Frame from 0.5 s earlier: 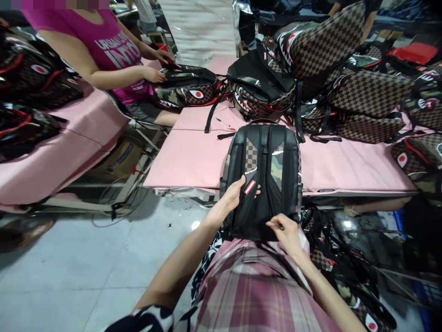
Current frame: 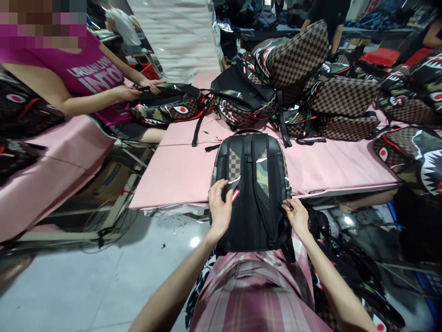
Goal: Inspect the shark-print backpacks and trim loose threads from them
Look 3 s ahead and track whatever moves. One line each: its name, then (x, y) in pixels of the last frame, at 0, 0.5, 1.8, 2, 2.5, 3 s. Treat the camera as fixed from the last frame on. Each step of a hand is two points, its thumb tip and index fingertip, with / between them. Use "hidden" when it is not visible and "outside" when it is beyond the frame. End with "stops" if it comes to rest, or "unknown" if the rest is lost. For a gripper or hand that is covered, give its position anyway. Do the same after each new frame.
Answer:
left hand: (234, 191)/(232, 184) (283, 199)/(287, 203) (275, 198)/(275, 198) stops
right hand: (284, 205)/(283, 203) (295, 207)/(298, 200) (285, 200)/(284, 197) (285, 200)/(282, 199) (285, 200)/(283, 199) (287, 200)/(286, 199)

